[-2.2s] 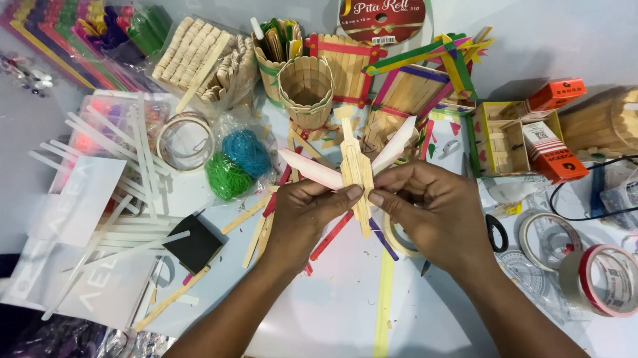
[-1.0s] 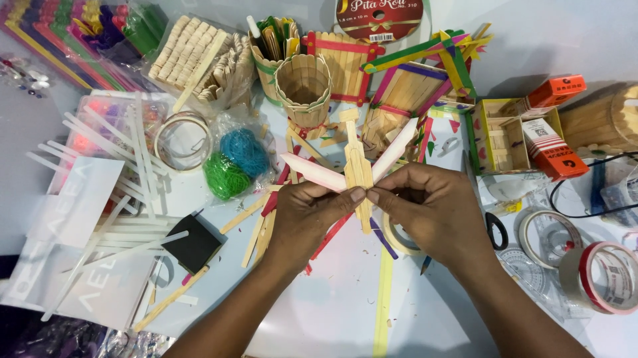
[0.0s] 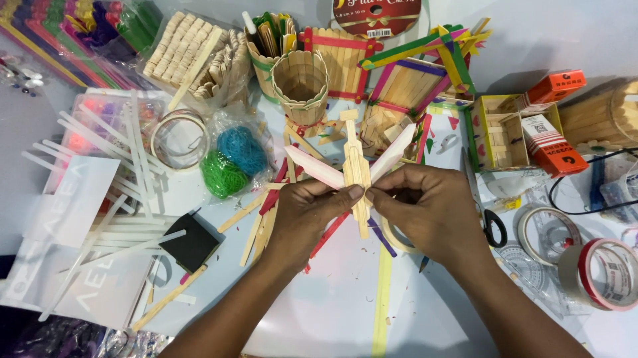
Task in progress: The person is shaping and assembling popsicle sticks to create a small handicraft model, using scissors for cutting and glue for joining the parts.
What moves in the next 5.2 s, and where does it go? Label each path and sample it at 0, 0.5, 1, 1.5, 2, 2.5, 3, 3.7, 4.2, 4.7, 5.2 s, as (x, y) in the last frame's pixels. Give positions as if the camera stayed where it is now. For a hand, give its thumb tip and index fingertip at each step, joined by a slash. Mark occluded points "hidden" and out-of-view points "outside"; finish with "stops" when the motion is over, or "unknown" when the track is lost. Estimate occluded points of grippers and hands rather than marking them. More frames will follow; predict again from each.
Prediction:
popsicle stick airplane model: (356, 175) (356, 175) (360, 181) (370, 195) (358, 188) stops
short cut popsicle stick piece: hidden hidden (394, 168) (394, 162) (384, 180) (348, 183) (341, 183) (346, 190) stops
black-handled scissors: (482, 211) (482, 211) (482, 211) (482, 211) (482, 211) (482, 211) (485, 214) (456, 251) (384, 237) (381, 235) (378, 233)
left hand: (360, 190)/(363, 185) (360, 192)/(360, 189) (360, 200)/(353, 203) (363, 208)/(329, 170) (369, 201)/(367, 184) (352, 187)/(352, 193) (347, 187)/(342, 197) (352, 193)/(349, 203) stops
right hand: (370, 193)/(371, 197) (367, 195)/(373, 198) (395, 186)/(396, 187) (406, 183)/(410, 168) (398, 198)/(401, 183) (467, 204)/(456, 194) (479, 239)/(486, 208) (448, 281)/(433, 231) (385, 280)/(375, 244) (385, 278)/(373, 240) (386, 275)/(376, 238)

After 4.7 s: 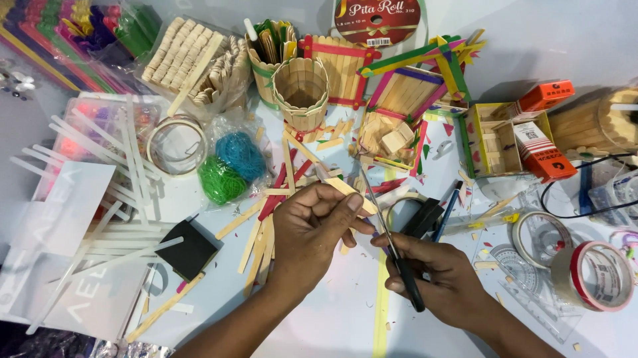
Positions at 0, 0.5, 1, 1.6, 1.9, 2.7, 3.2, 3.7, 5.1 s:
popsicle stick airplane model: (360, 186) (360, 186) (360, 186) (360, 186) (360, 186) (360, 186) (360, 186) (360, 186) (355, 205)
short cut popsicle stick piece: (352, 196) (350, 195) (352, 198) (354, 199) (349, 196) (347, 194) (347, 194) (326, 181) (369, 293)
black-handled scissors: (389, 240) (388, 237) (393, 239) (396, 242) (389, 241) (385, 238) (386, 238) (443, 231) (493, 225)
left hand: (359, 199)/(348, 209) (356, 199)/(348, 211) (359, 201)/(347, 213) (362, 201)/(352, 214) (357, 199)/(349, 212) (355, 197)/(350, 208) (355, 196)/(350, 208) (330, 187)/(331, 187) (339, 222)/(326, 210)
right hand: (387, 282)/(374, 245) (387, 279)/(376, 242) (390, 283)/(381, 241) (397, 286)/(383, 246) (387, 282)/(375, 243) (380, 278)/(372, 241) (381, 277)/(373, 239) (431, 252)/(433, 212) (376, 210)/(375, 199)

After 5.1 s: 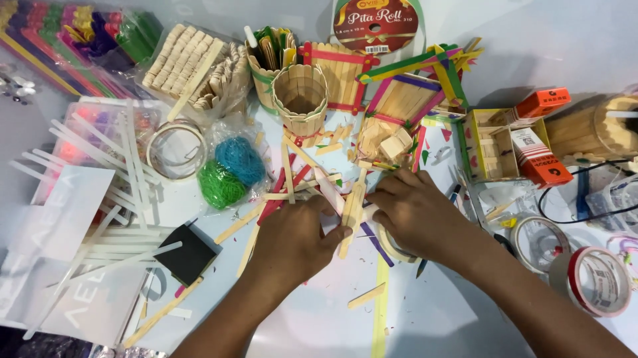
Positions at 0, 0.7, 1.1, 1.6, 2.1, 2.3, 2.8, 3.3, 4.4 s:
popsicle stick airplane model: (352, 210) (353, 205) (383, 189) (353, 198) (371, 212) (368, 203) (384, 204) stops
left hand: (337, 226)/(324, 214) (306, 173)/(298, 155) (370, 226)/(351, 172) (349, 207)/(342, 187) (370, 220)/(372, 204) (352, 215)/(376, 205) (380, 228)/(391, 225) (385, 231)/(391, 228) (388, 237)/(394, 227)
right hand: (374, 214)/(373, 203) (366, 223)/(363, 205) (378, 205)/(399, 194) (370, 220)/(386, 206) (396, 233)/(403, 221) (395, 230)/(391, 214) (393, 241)/(393, 217) (386, 254)/(395, 225) (390, 248)/(393, 229)

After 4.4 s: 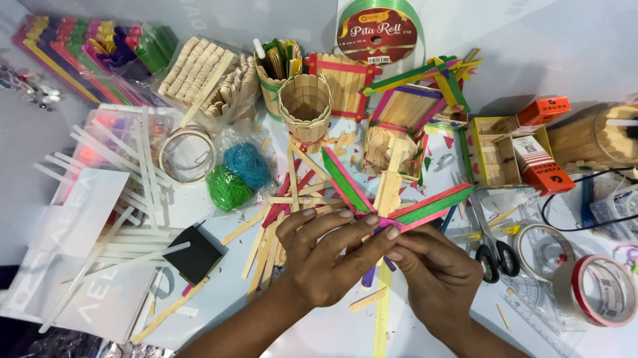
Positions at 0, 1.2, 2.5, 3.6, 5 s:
popsicle stick airplane model: (384, 211) (379, 216) (372, 217) (385, 227) (388, 227)
left hand: (387, 241)/(393, 231) (373, 220)/(373, 221) (372, 215)/(330, 244) (388, 239)/(386, 229) (383, 257)/(400, 256)
right hand: (391, 253)/(394, 234) (401, 219)/(399, 210) (388, 221)/(388, 205) (408, 230)/(423, 226) (396, 252)/(404, 231)

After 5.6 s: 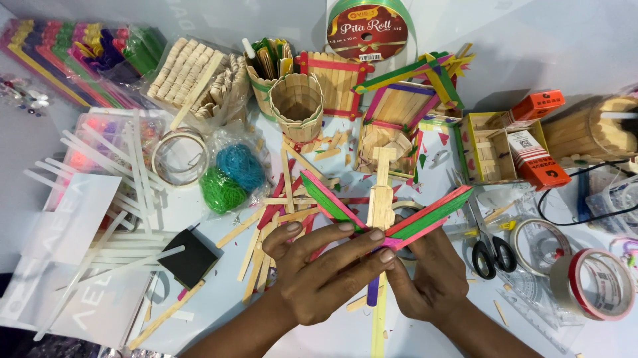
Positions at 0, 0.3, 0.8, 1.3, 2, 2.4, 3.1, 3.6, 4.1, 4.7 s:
popsicle stick airplane model: (380, 224) (372, 221) (363, 216) (361, 215) (359, 215) (358, 214) (333, 193) (338, 199) (359, 224) (365, 241)
left hand: (371, 257)/(389, 255) (363, 246)/(382, 239) (368, 219)/(333, 245) (368, 217)/(348, 236) (362, 210)/(332, 235) (361, 210)/(336, 236) (324, 184)/(309, 214) (331, 189)/(310, 210) (354, 216)/(359, 191) (361, 233)/(360, 201)
right hand: (389, 255)/(397, 229) (388, 245)/(394, 220) (385, 226)/(389, 210) (382, 225)/(382, 217) (387, 223)/(381, 213) (386, 223)/(379, 215) (462, 185)/(458, 182) (532, 199)/(564, 189) (500, 205)/(514, 195) (488, 216)/(491, 186)

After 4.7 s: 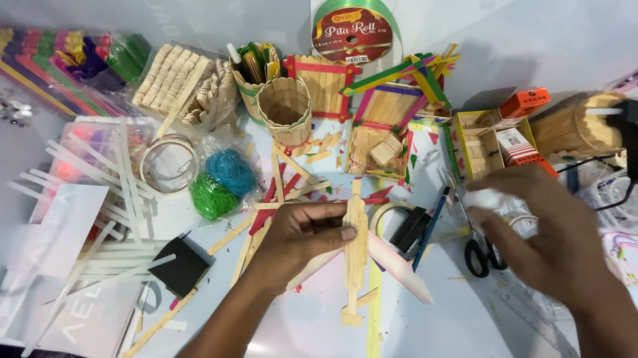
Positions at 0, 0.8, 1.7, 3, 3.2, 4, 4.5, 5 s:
popsicle stick airplane model: (355, 244) (356, 242) (355, 240) (354, 239) (352, 238) (351, 235) stops
small white glue bottle: (484, 199) (393, 220) (391, 222) (399, 232) (398, 234) (392, 242) (389, 249) (406, 240)
right hand: (475, 215)/(477, 186) (415, 219)/(395, 206) (413, 223)/(392, 207) (414, 230)/(392, 215) (414, 234)/(391, 219) (426, 239)/(392, 228) (416, 247)/(389, 234) (417, 252)/(404, 224)

